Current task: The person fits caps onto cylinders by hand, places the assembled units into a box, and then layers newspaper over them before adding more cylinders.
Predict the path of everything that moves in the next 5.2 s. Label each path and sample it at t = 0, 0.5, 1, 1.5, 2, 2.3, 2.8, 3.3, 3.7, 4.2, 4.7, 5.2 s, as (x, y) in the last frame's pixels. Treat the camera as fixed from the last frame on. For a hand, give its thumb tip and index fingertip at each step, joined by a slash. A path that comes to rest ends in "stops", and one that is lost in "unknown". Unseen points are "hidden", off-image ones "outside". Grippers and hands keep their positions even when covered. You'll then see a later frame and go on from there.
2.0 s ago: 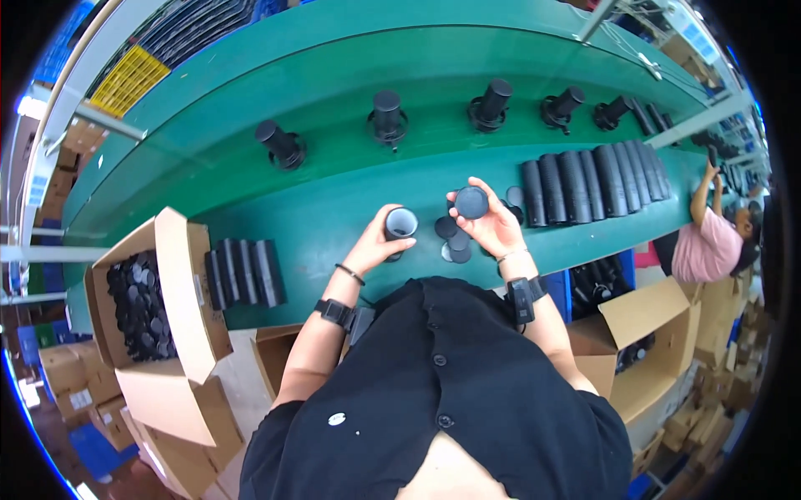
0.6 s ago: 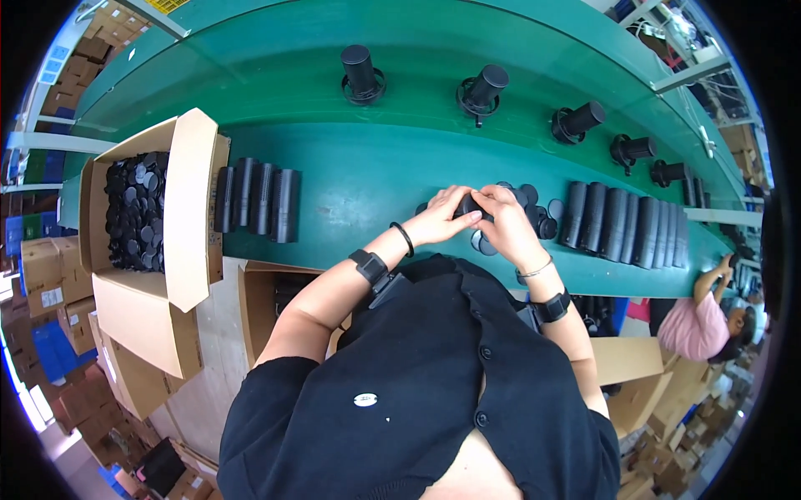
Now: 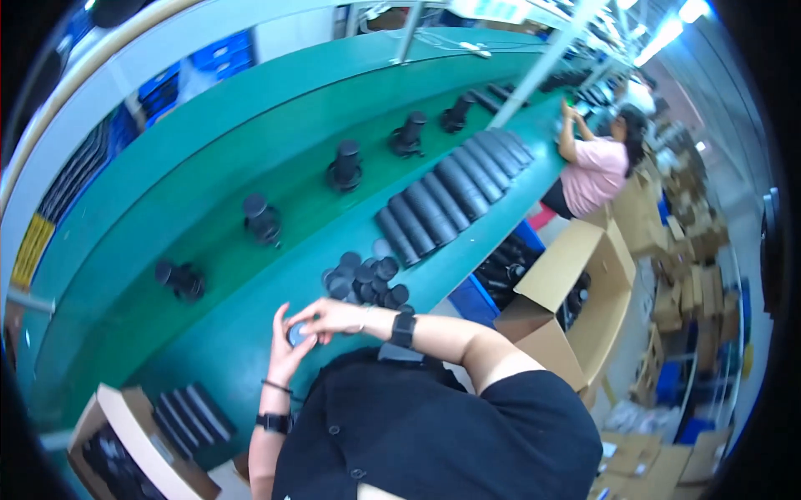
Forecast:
black plastic cylinder: (300, 336) (301, 339) (252, 332) (141, 316) (149, 311) (163, 305) stops
black plastic cylinder: (210, 412) (210, 412) (210, 412) (208, 413) (206, 414) (204, 415) (224, 385) (263, 349) (263, 349) (273, 356) (279, 358) (266, 343)
round black cap: hidden hidden hidden hidden hidden hidden hidden (331, 285) (312, 301) (293, 315) (280, 322) (294, 307)
left hand: (317, 339)/(289, 304) (312, 338)/(290, 306) (268, 333)/(253, 323) (166, 314)/(154, 318) (172, 319)/(152, 319) (196, 362)/(182, 361) (229, 375)/(199, 362) (277, 352)/(252, 327) (280, 348)/(255, 328) (288, 362)/(271, 330) (288, 369)/(278, 331) (272, 345)/(250, 320)
right hand: (304, 330)/(290, 324) (298, 325)/(287, 324) (296, 315)/(283, 309) (339, 321)/(330, 316) (340, 318)/(332, 314) (349, 315)/(340, 311) (351, 289)/(334, 281) (342, 294)/(322, 278) (326, 284)/(294, 291) (307, 315)/(288, 293) (291, 321)/(274, 307) (302, 296)/(284, 297)

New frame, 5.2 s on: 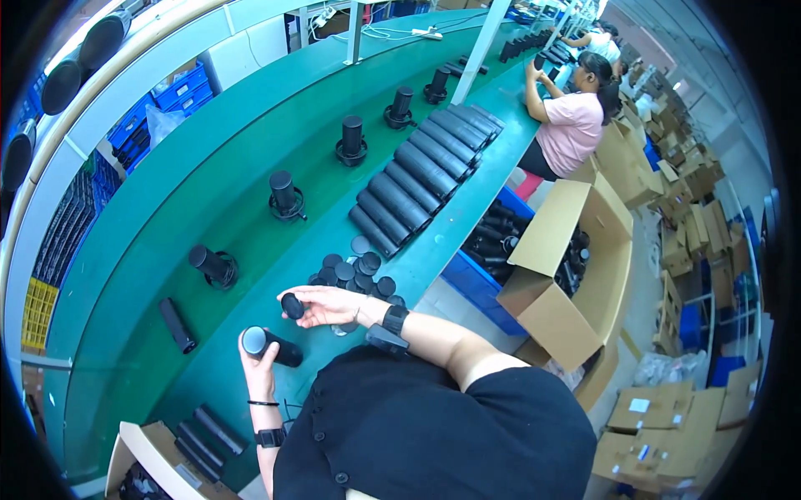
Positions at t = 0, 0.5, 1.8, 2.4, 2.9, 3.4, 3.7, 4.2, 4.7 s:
black plastic cylinder: (272, 346) (270, 347) (260, 356) (264, 358) (260, 360) (258, 360) (259, 360) (258, 361) (255, 365)
round black cap: (292, 306) (292, 313) (274, 338) (275, 339) (274, 339) (273, 340) (274, 340) (272, 341) (274, 350)
left hand: (278, 347)/(254, 327) (278, 347)/(250, 331) (298, 345)/(271, 324) (301, 345)/(272, 325) (291, 340)/(273, 325) (287, 340)/(273, 326) (287, 340)/(274, 326) (287, 341)/(272, 327) (288, 348)/(261, 329)
right hand: (297, 293)/(281, 298) (296, 302)/(277, 303) (291, 343)/(265, 328) (291, 344)/(266, 328) (289, 345)/(264, 333) (288, 346)/(264, 335) (288, 345)/(263, 334) (287, 348)/(262, 337) (272, 347)/(264, 344)

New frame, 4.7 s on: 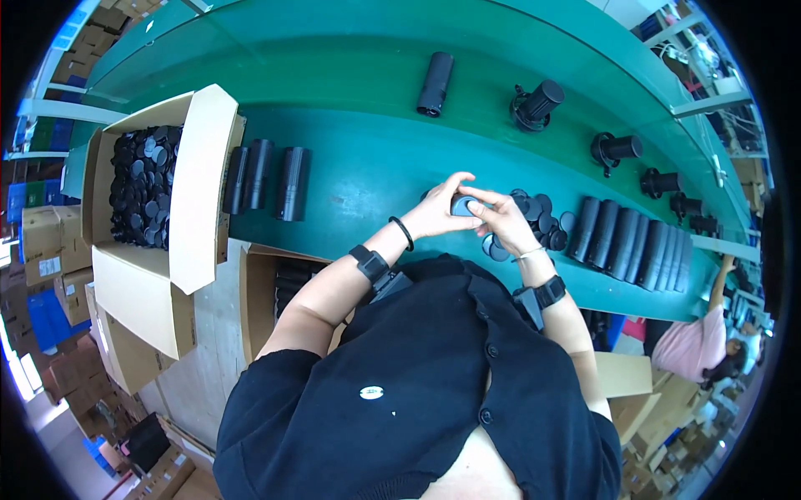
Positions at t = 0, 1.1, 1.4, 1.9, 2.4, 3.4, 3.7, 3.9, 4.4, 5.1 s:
black plastic cylinder: (463, 207) (373, 56) (375, 59) (432, 72) stops
black plastic cylinder: (293, 184) (293, 184) (293, 184) (341, 174) (414, 185) (455, 211) (463, 213) (467, 212) (456, 196) (450, 198)
round black cap: hidden hidden hidden hidden (500, 211) (490, 184) (497, 192) (501, 190) (487, 227) (462, 195)
left hand: (476, 221)/(473, 178) (382, 91)/(356, 67) (370, 93)/(346, 78) (352, 174)/(338, 143) (432, 194)/(414, 158) (459, 233)/(481, 189) (467, 236)/(488, 193) (472, 234)/(491, 193) (458, 217)/(462, 176) (460, 220)/(460, 178)
right hand: (471, 204)/(463, 191) (518, 232)/(511, 223) (525, 236)/(519, 227) (498, 226)/(501, 203) (497, 217)/(499, 210) (505, 207)/(505, 188) (502, 211)/(508, 163) (501, 215)/(499, 163) (489, 245)/(473, 194) (466, 215)/(467, 179)

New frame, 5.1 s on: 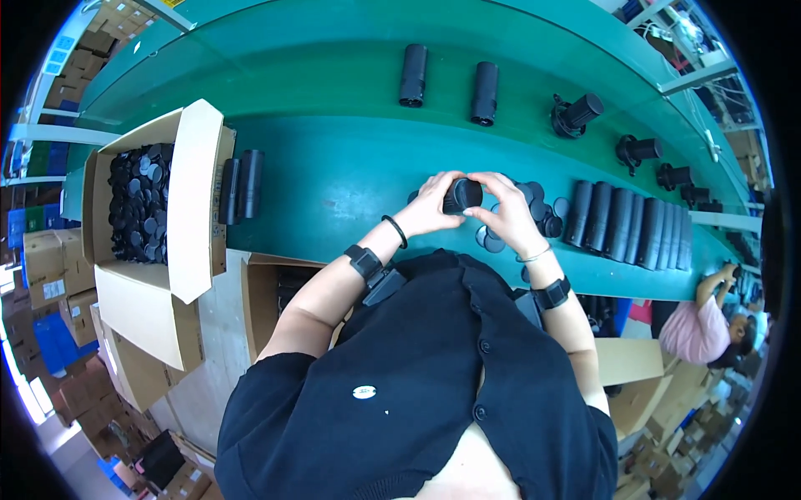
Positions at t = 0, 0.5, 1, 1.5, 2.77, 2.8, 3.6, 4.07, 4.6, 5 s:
black plastic cylinder: (456, 197) (447, 195) (450, 190) (501, 207) (352, 52) (348, 56) (377, 68) stops
black plastic cylinder: (250, 184) (250, 184) (250, 184) (250, 184) (250, 184) (250, 184) (318, 155) (397, 179) (396, 185) (429, 207)
round black cap: (468, 194) (460, 193) (453, 189) (443, 197) hidden hidden hidden hidden hidden hidden
round black cap: hidden hidden hidden hidden hidden hidden hidden hidden (482, 207) (466, 189)
left hand: (467, 219)/(463, 176) (465, 205)/(460, 178) (459, 204)/(458, 174) (455, 212)/(452, 163) (367, 81)/(341, 73) (361, 88)/(336, 79) (328, 172)/(313, 139) (411, 189)/(401, 148) (415, 187)/(402, 153) (444, 224)/(453, 188)
right hand: (473, 213)/(472, 178) (462, 214)/(464, 182) (459, 202)/(455, 180) (450, 198)/(440, 181) (504, 229)/(498, 221) (504, 229)/(498, 221) (508, 195)/(512, 175) (491, 205)/(489, 190) (484, 207)/(483, 198) (477, 182)/(476, 177)

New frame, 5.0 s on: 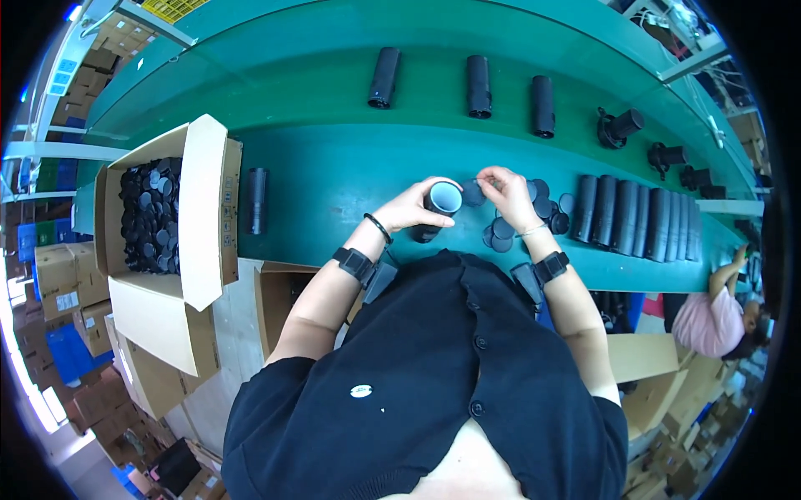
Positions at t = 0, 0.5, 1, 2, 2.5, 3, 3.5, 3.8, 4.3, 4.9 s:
black plastic cylinder: (437, 210) (448, 212) (439, 198) (434, 192) (423, 186) (426, 190) (425, 193) (422, 192) stops
round black cap: (473, 191) (476, 186) (500, 196) (496, 193) (482, 191) (441, 188) (439, 189) (439, 188) (433, 188) (404, 192)
left hand: (453, 226)/(460, 191) (461, 226)/(472, 190) (453, 211)/(450, 175) (454, 200)/(444, 164) (441, 198)/(429, 160) (445, 211)/(438, 171) (443, 212)/(442, 175) (447, 205)/(440, 174) (441, 198)/(438, 175) (417, 203)/(414, 161)
right hand: (483, 184)/(482, 179) (480, 208)/(467, 163) (520, 197)/(491, 173) (513, 192)/(486, 176) (504, 191)/(474, 170) (444, 205)/(441, 169) (443, 209)/(440, 174) (443, 205)/(438, 174) (435, 206)/(431, 175) (412, 189)/(403, 176)

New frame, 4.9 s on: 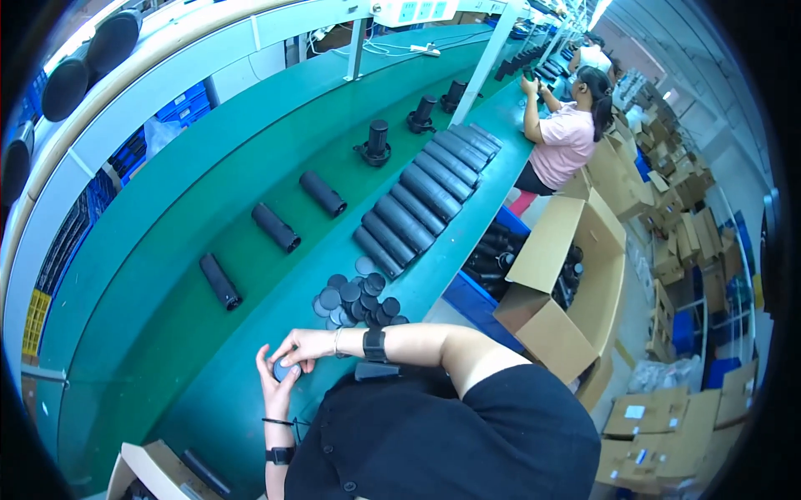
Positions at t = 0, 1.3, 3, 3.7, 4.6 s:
black plastic cylinder: (287, 370) (159, 335) (173, 325) stops
black plastic cylinder: (206, 474) hidden (273, 380) (277, 383) (287, 384)
left hand: (297, 368)/(267, 345) (180, 342)/(161, 347) (269, 371)/(241, 354) (278, 376)/(255, 359) (313, 382)/(293, 345)
right hand: (285, 364)/(271, 361) (334, 341)/(326, 337) (322, 307)/(314, 300) (324, 304)/(314, 298) (307, 319)/(303, 320)

